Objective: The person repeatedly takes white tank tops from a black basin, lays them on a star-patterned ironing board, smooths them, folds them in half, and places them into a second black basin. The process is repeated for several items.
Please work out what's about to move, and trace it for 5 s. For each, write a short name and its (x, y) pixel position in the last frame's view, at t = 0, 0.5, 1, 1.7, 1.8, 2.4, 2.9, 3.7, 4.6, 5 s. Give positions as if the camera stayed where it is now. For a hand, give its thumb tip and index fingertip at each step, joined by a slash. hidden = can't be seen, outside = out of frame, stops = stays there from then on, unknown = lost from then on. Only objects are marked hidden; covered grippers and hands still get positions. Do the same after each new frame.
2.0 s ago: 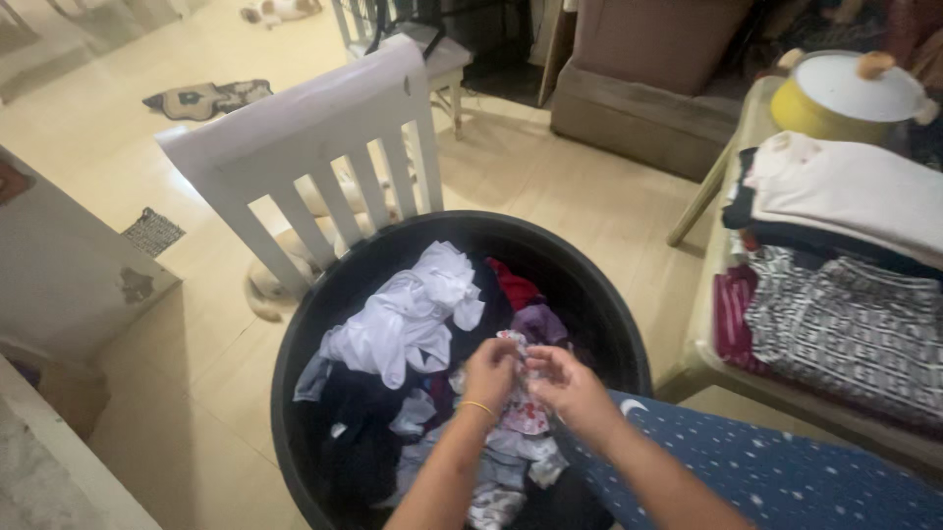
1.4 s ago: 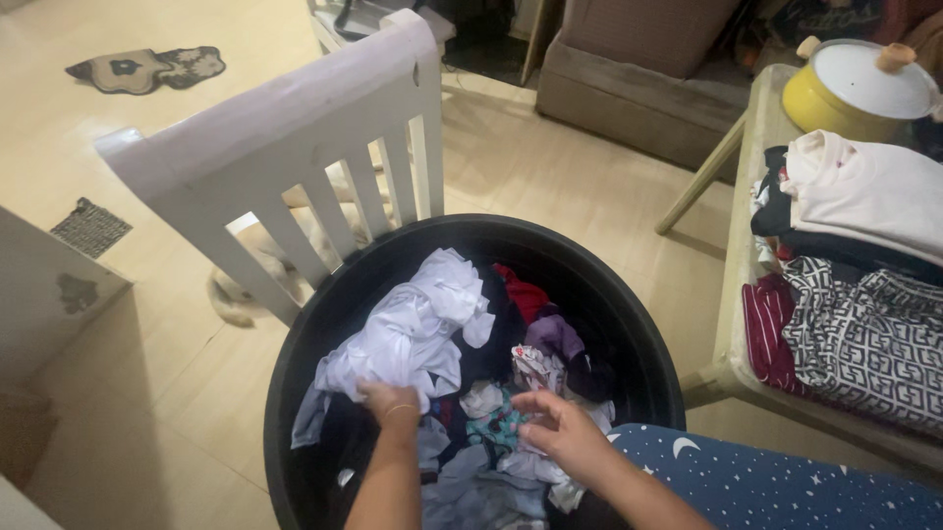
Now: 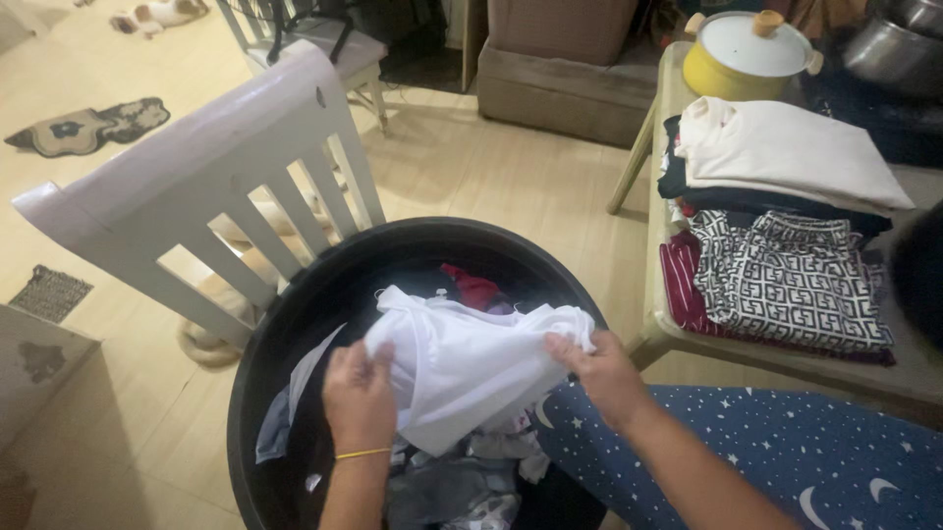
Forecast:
white tank top: (474, 365) (557, 371) outside outside outside outside outside outside outside hidden
left hand: (385, 349)/(380, 360) (518, 406)/(481, 380) (563, 411)/(569, 397) (711, 416)/(693, 400) (716, 424)/(696, 412) (747, 475)/(744, 446) (724, 459)/(710, 446) (743, 468)/(729, 456) outside outside
right hand: (554, 339)/(550, 343) (579, 313)/(538, 309) outside outside outside outside outside outside outside outside

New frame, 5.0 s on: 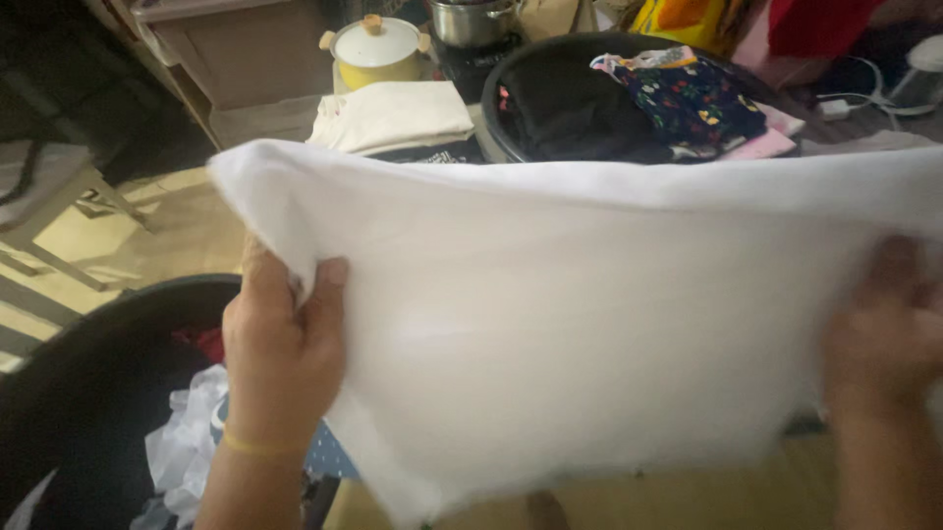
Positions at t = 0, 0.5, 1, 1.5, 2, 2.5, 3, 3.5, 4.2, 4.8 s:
white tank top: (582, 317) (544, 357) (546, 360) (533, 348) (545, 341) (548, 319) (534, 322) (528, 359) (531, 364) (521, 364)
left hand: (332, 276)/(303, 231) (419, 328)/(372, 283) (434, 391)/(398, 374) (385, 371)/(334, 350) (354, 397)/(352, 384) (361, 410)/(349, 377) (346, 437)/(343, 414) (354, 451)/(335, 450) (358, 444)/(337, 446) (335, 451)/(331, 455)
right hand: (843, 246)/(895, 199) (597, 280)/(610, 235) (685, 330)/(713, 312) (701, 296)/(714, 271) (743, 345)/(738, 337) (649, 314)/(642, 306) (583, 350)/(584, 344) (559, 400)/(576, 389) (583, 417)/(598, 385) (614, 421)/(602, 405)

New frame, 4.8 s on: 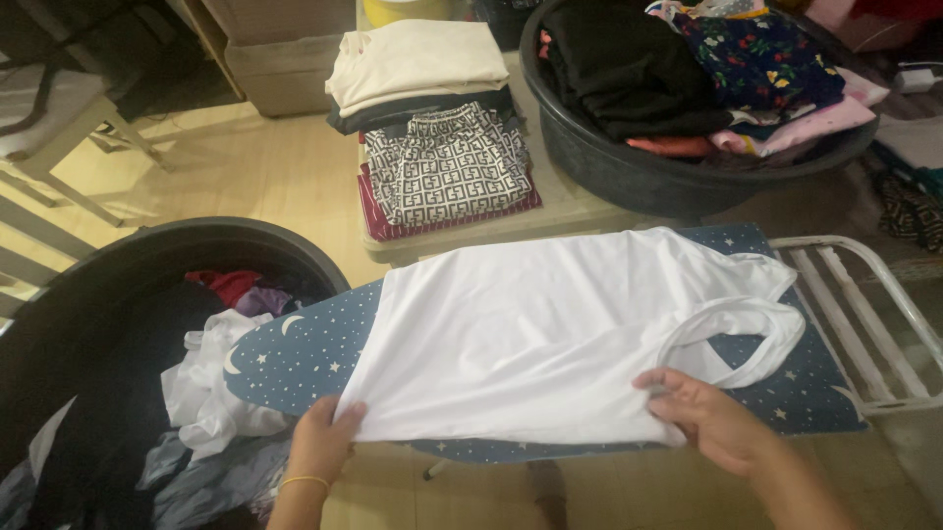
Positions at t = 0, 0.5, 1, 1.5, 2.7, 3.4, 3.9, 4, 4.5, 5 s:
white tank top: (557, 339) (555, 355) (567, 353) (556, 337) (543, 321) (549, 318) (555, 311) stops
left hand: (359, 407)/(354, 410) (367, 443)/(343, 432) (387, 299)/(368, 317) (368, 286)/(348, 296) (657, 379)/(650, 369) (670, 377)/(683, 355) (669, 390)/(683, 362) stops
right hand: (652, 406)/(638, 388) (668, 427)/(685, 443) (648, 275)/(651, 251) (647, 243)/(651, 236) (801, 326)/(795, 327) (741, 246)/(757, 244) (745, 232)/(749, 219) (751, 233)/(755, 215) (750, 248)/(755, 238) (757, 228)/(761, 218)

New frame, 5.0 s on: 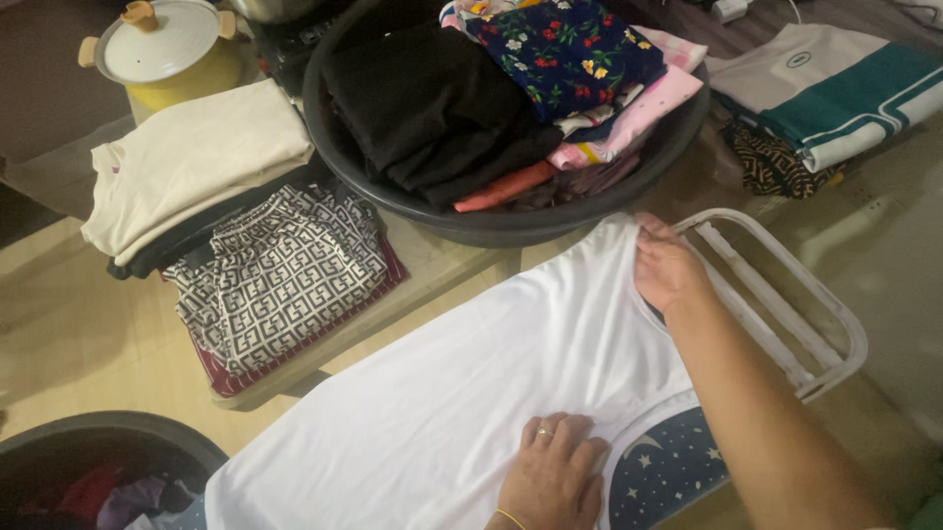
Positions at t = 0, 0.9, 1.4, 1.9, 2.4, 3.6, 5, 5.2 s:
white tank top: (460, 405) (438, 436) (470, 461) (473, 468) (462, 418) (459, 404) (475, 452) (482, 445)
left hand: (595, 486)/(602, 444) outside/(495, 497) outside outside outside/(250, 508) outside (246, 464)/(206, 485) (238, 440)/(224, 466)
right hand: (640, 232)/(641, 219) (638, 447)/(631, 423) outside/(577, 521) (651, 507)/(623, 510) (541, 368)/(552, 347) (696, 357)/(699, 346) (474, 306)/(497, 299) (461, 295)/(483, 284)

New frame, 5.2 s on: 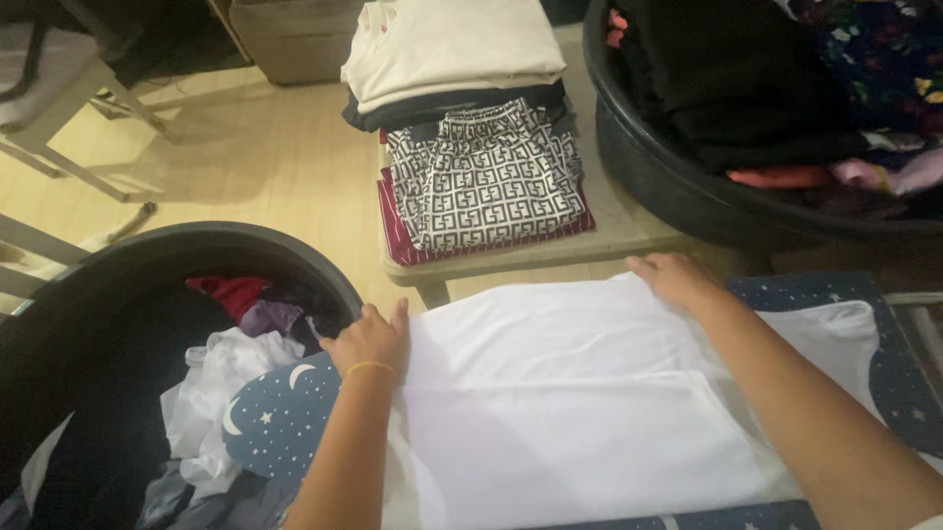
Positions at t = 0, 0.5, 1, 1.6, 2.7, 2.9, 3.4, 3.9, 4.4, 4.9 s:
white tank top: (611, 405) (594, 388) (617, 419) (630, 432) (600, 411) (656, 388) (704, 390) (683, 396) (686, 395) (738, 395)
left hand: (401, 306)/(373, 324) (395, 273)/(377, 251) (362, 456)/(367, 444) (337, 449)/(341, 429) (436, 384)/(413, 346) (650, 428)/(625, 341) (591, 402)/(581, 346) (633, 428)/(610, 360) (591, 406)/(522, 354) (684, 455)/(677, 379)
right hand: (632, 262)/(649, 261) (644, 262)/(643, 230) (741, 407)/(733, 396) (740, 425)/(733, 417) (574, 436)/(557, 410) (653, 383)/(624, 362) (805, 389)/(787, 339) (719, 359)/(728, 315) (639, 412)/(641, 380) (765, 389)/(741, 372)

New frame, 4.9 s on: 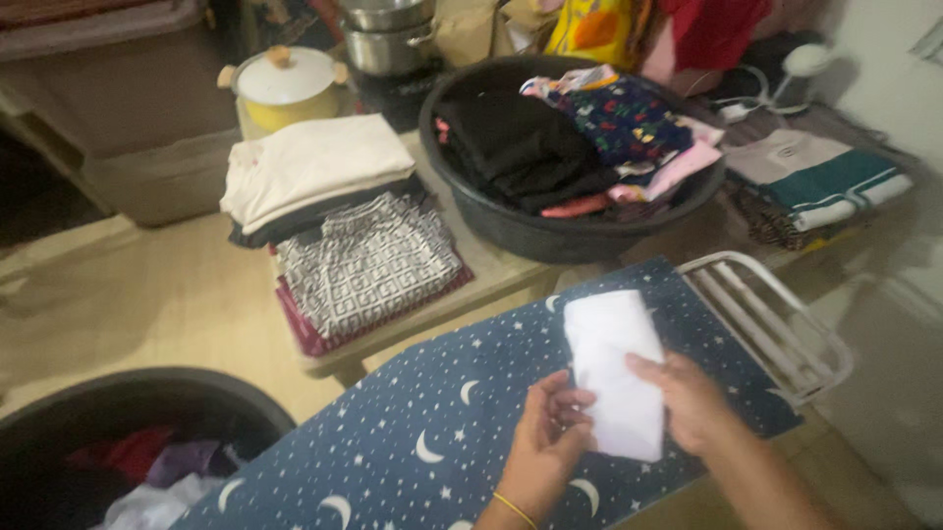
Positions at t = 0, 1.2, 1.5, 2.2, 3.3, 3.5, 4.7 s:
white tank top: (616, 371) (662, 28) (623, 115) stops
white tank top: (159, 503) (159, 503) (159, 503) (159, 503) (159, 503) outside outside
left hand: (588, 429)/(568, 372) (637, 135)/(612, 138) (641, 178)/(610, 178) (560, 221)/(550, 215) outside outside outside
right hand: (633, 361)/(618, 355) (714, 38)/(697, 20) (657, 170)/(647, 170) (585, 231)/(569, 231) (191, 495)/(191, 503) (167, 517)/(171, 523) (84, 452)/(47, 453)

